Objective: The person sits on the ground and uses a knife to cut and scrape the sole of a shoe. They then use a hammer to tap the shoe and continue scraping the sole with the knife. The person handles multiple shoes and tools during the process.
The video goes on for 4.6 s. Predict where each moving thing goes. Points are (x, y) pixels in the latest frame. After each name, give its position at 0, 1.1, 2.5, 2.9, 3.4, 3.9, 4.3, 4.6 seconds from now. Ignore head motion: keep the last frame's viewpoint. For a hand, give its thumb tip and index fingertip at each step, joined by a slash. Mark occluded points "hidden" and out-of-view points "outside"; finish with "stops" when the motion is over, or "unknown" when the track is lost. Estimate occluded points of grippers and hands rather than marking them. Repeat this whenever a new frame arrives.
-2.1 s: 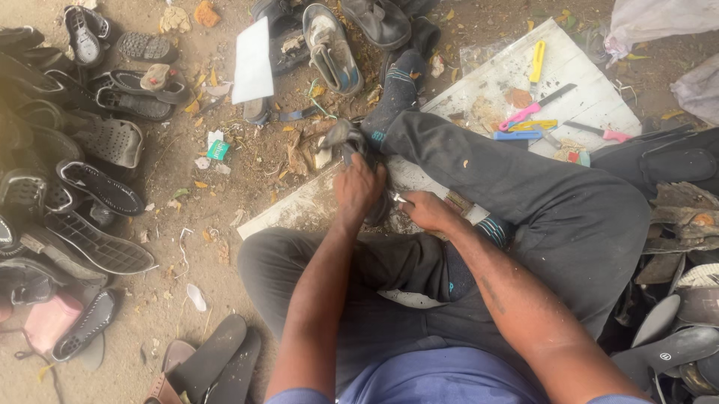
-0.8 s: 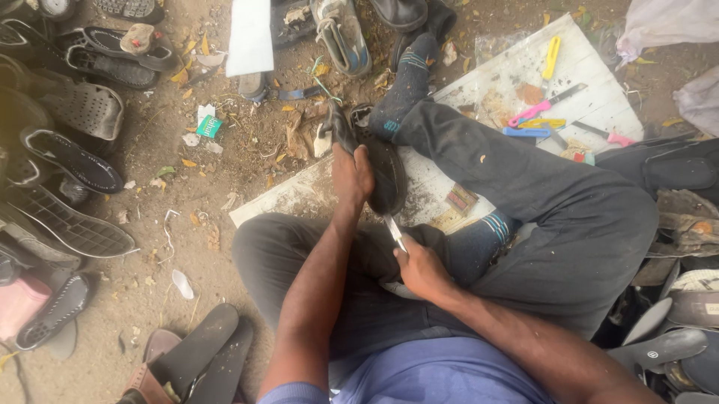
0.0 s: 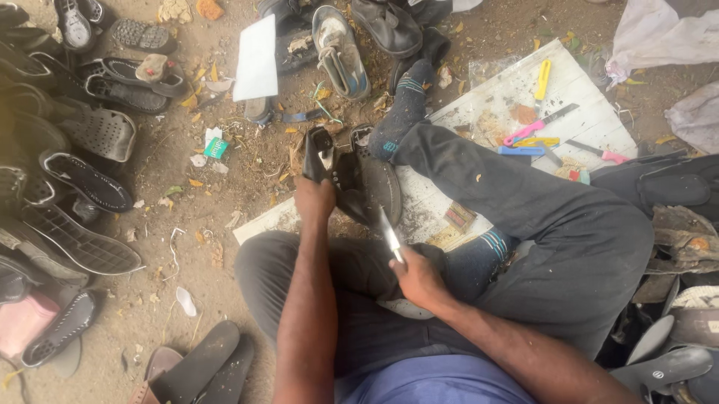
knife with a shiny blade: (391, 237) (341, 147) (375, 206) (371, 196) (400, 233) (403, 213) (427, 192) (420, 189)
black leather shoe: (337, 174) (324, 167) (331, 196) (332, 193) (337, 213) (671, 216) hidden hidden
left hand: (322, 185)/(310, 182) (345, 157)/(343, 164) (357, 206)/(336, 190) (355, 205)/(335, 188) (358, 238)/(338, 212) (662, 262)/(631, 170) (395, 183)/(363, 177) (371, 185)/(368, 197)
right hand: (389, 259)/(393, 254) (363, 166)/(361, 148) (386, 222)/(382, 204) (386, 211)/(373, 195) (424, 247)/(407, 233) (421, 237)/(417, 218) (435, 220)/(435, 196) (430, 214)/(431, 191)

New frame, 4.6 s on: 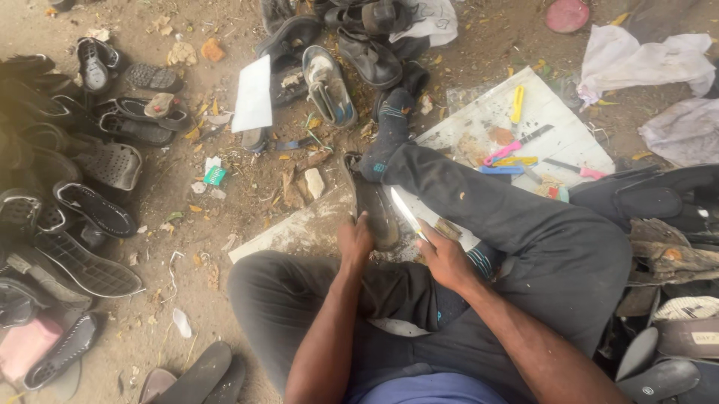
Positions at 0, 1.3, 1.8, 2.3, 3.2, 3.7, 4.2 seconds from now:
knife with a shiny blade: (408, 215) (394, 211) (407, 220) (415, 232) (375, 200) stops
beige and blue sneaker: (329, 86) (319, 170) (322, 203) (326, 207) (348, 195) stops
left hand: (364, 212)/(362, 223) (308, 184)/(292, 170) (340, 222)/(307, 197) (341, 227)/(318, 214) (359, 204)/(357, 202) (364, 204)/(358, 205) (358, 194)/(356, 192)
right hand: (419, 240)/(419, 217) (407, 237)/(406, 217) (414, 249)/(416, 226) (421, 254)/(424, 229) (382, 218)/(382, 199) (381, 217)/(381, 199) (379, 216)/(376, 199)

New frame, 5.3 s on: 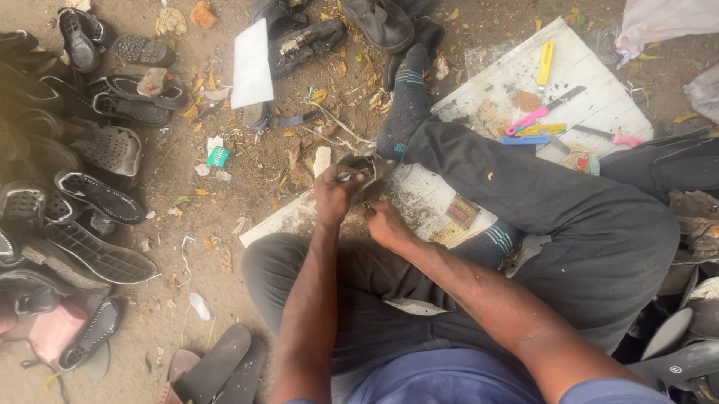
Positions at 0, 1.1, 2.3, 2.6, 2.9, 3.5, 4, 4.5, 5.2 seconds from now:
knife with a shiny blade: (365, 202) (397, 225) (401, 237) (413, 249) (422, 241) (435, 222) (424, 227) (424, 230) (405, 190)
beige and blue sneaker: (357, 177) (390, 193) (392, 182) (399, 185) (404, 189) (431, 180) (429, 173) (433, 184) (385, 166)
left hand: (362, 178)/(359, 177) (392, 181)/(387, 180) (393, 207)/(395, 182) (409, 200)/(407, 183) (419, 215)/(409, 191) (435, 201)/(429, 192) (433, 190)/(428, 185) (412, 212)/(424, 195) (390, 178)/(386, 173)
right hand: (366, 214)/(364, 214) (398, 240)/(390, 234) (402, 257)/(401, 237) (407, 257)/(404, 259) (416, 246)/(412, 245) (427, 227)/(428, 224) (418, 242)/(421, 234) (420, 239)/(419, 236) (406, 197)/(404, 185)

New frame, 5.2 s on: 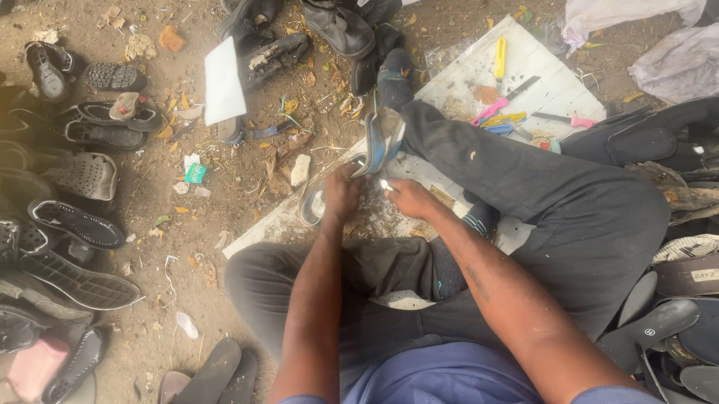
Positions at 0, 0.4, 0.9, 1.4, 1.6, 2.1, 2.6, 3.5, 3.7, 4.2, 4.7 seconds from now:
knife with a shiny blade: (384, 185) (380, 189) (377, 195) (380, 191) (376, 180) (377, 203) (374, 215) (381, 196) (385, 209) (371, 218) (379, 236)
beige and blue sneaker: (362, 163) (352, 162) (344, 175) (347, 170) (348, 171) (337, 175) (335, 175) (345, 167) (343, 168) (338, 169) (337, 172)
left hand: (368, 174)/(364, 170) (362, 169)/(362, 166) (355, 171)/(358, 169) (356, 162)/(357, 164) (357, 159)/(360, 163) (338, 160)/(342, 161) (326, 166)/(329, 161) (365, 170)/(334, 159) (362, 171)/(330, 164) (356, 170)/(325, 165) (350, 168)/(321, 165)
right hand: (385, 192)/(383, 181) (379, 196)/(379, 194) (379, 203)/(377, 197) (379, 197)/(380, 196) (374, 186)/(376, 183) (377, 211)/(375, 198) (384, 234)/(383, 221) (383, 203)/(383, 199) (389, 219)/(389, 208) (372, 226)/(375, 227) (372, 252)/(374, 256)

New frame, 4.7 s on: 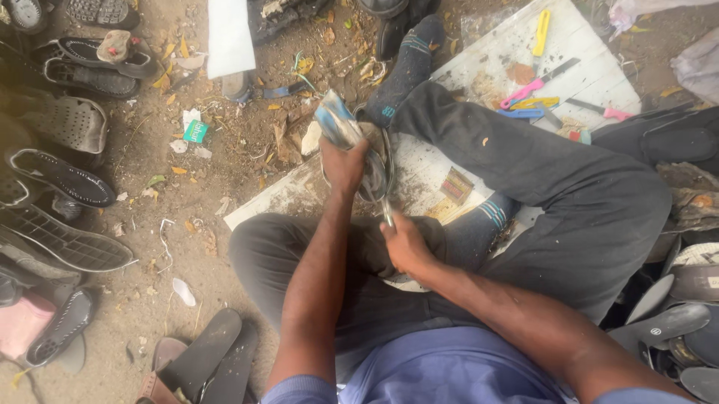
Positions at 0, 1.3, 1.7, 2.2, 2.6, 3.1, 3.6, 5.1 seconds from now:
knife with a shiny blade: (388, 213) (368, 210) (405, 195) (352, 160) (361, 177) (376, 201) (384, 202) (392, 199)
beige and blue sneaker: (348, 144) (318, 161) (318, 151) (313, 159) (311, 164) (317, 172) (339, 193) (320, 164)
left hand: (363, 140)/(331, 134) (307, 158)/(273, 153) (352, 157)/(349, 161) (348, 158)/(347, 166) (352, 168)/(343, 169) (338, 185)/(337, 181) (366, 219)/(364, 216) (366, 152)/(348, 130)
right hand: (379, 229)/(381, 233) (377, 236)/(381, 209) (414, 214)/(415, 182) (376, 180)/(362, 156) (383, 195)/(366, 172) (402, 218)/(387, 197) (413, 226)/(399, 203) (404, 215)/(400, 193)

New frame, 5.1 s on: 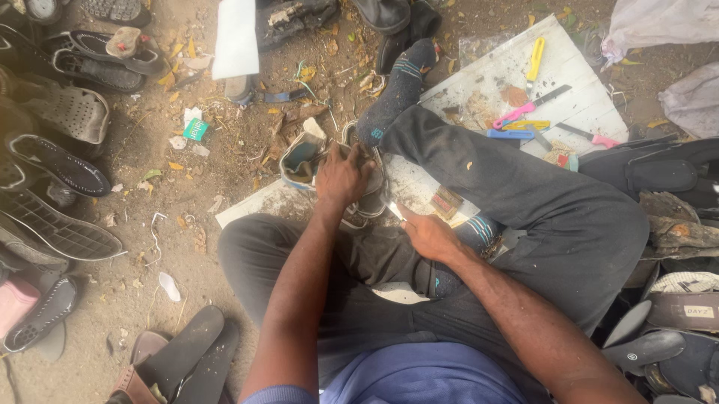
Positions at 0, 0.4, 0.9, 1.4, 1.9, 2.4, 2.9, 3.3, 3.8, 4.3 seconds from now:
knife with a shiny blade: (394, 209) (388, 201) (385, 206) (387, 197) (395, 200) (388, 197) (371, 185) (371, 203) (366, 195) (376, 195)
beige and blue sneaker: (326, 171) (315, 168) (327, 180) (332, 183) (336, 180) (333, 175) (322, 175) (315, 168) (416, 61) hidden
left hand: (372, 161)/(356, 139) (328, 148)/(312, 135) (368, 194)/(350, 163) (378, 198)/(357, 168) (366, 190)/(356, 168) (360, 188)/(349, 174) (350, 184)/(340, 165) (334, 178)/(328, 164) (444, 90)/(436, 65) (347, 145)/(325, 142)
right hand: (405, 225)/(402, 204) (402, 224)/(401, 201) (396, 221)/(392, 198) (403, 207)/(394, 194) (404, 214)/(399, 193) (402, 214)/(394, 192) (392, 204)/(381, 183) (390, 222)/(384, 207) (392, 216)/(387, 204) (392, 214)/(383, 195)

